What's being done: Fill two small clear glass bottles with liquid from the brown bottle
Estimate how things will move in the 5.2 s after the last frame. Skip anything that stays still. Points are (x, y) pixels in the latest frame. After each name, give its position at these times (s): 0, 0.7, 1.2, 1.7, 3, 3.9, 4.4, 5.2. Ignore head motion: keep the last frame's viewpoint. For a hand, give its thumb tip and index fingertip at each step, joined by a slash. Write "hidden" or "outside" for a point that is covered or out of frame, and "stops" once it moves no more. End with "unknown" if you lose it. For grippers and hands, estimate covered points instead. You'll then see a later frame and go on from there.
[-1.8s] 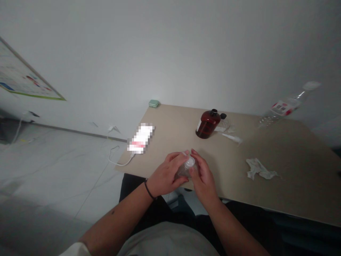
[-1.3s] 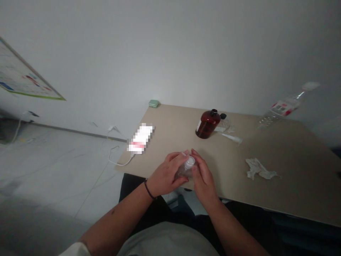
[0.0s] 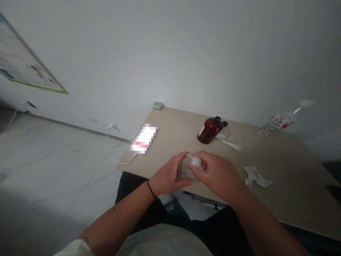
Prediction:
white pump dispenser top: (196, 161) (201, 158) (216, 162) (249, 145) (245, 147) (244, 144) (238, 142) (238, 142)
right hand: (191, 165)/(194, 166) (195, 163)/(197, 162) (214, 164)/(212, 160) (246, 149)/(251, 146) (243, 149)/(244, 144) (243, 147)/(246, 144) (231, 137)/(233, 129) (205, 131)/(223, 114)

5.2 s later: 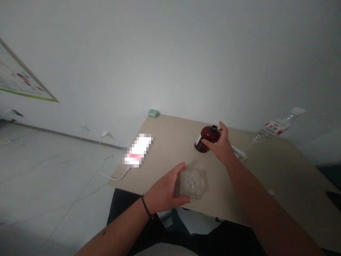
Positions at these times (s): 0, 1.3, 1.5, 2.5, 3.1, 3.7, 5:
brown bottle with white label: (207, 139) (237, 177) (236, 196) (218, 191) stops
left hand: (188, 202)/(184, 164) (190, 200)/(187, 169) (189, 200)/(187, 169) (192, 206)/(189, 169) (191, 206)/(188, 167) (192, 208)/(189, 166) (193, 211)/(190, 167)
right hand: (202, 140)/(219, 122) (240, 179)/(245, 158) (231, 201)/(233, 170) (217, 199)/(209, 176) (218, 199)/(209, 177) (219, 199)/(209, 175) (221, 198)/(211, 177)

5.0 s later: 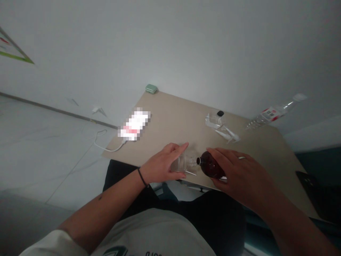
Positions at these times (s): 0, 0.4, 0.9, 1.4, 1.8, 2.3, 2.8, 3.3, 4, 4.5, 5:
left hand: (187, 179)/(189, 142) (188, 179)/(189, 142) (188, 180)/(189, 142) (187, 179)/(189, 142) (187, 179)/(189, 142) (180, 177)/(189, 142) (175, 175)/(188, 142) (175, 174)/(185, 149) stops

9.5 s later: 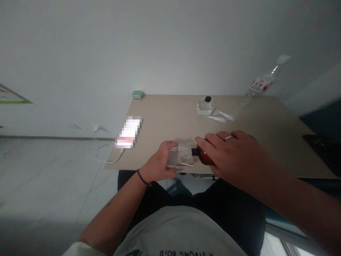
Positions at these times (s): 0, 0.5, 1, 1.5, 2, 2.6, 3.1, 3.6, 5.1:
brown bottle with white label: (208, 154) (208, 154) (208, 154) (208, 154) (208, 152) (190, 111) (183, 110) stops
crumpled white tissue: hidden hidden hidden hidden hidden hidden (245, 141) hidden (174, 166)
left hand: (174, 170)/(177, 143) (173, 169)/(178, 143) (174, 170)/(178, 143) (174, 169)/(178, 143) (175, 169)/(176, 141) (177, 169)/(177, 141) (178, 168)/(177, 140) (180, 169)/(175, 139) (182, 170)/(176, 137)
right hand: (208, 153)/(200, 142) (208, 154)/(200, 142) (209, 155)/(200, 142) (211, 156)/(199, 142) (208, 160)/(200, 138) (185, 114)/(196, 95) (177, 113)/(188, 96) (222, 124)/(219, 118) (172, 161)/(171, 169)

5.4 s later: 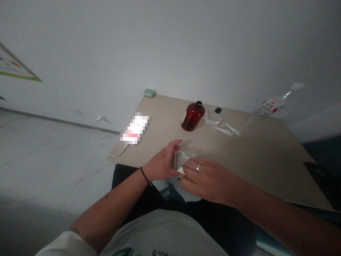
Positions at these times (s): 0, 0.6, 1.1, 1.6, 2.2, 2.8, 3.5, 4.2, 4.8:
crumpled white tissue: (182, 170) (203, 155) (192, 150) (187, 153) (181, 157) (180, 167) (235, 148) (236, 154) (236, 154)
left hand: (184, 175)/(181, 140) (184, 174)/(181, 142) (185, 174)/(180, 141) (183, 171)/(177, 137) (180, 163)/(178, 139) (182, 173)/(178, 140) stops
right hand: (184, 178)/(186, 184) (205, 154)/(201, 153) (196, 160)/(187, 151) unknown

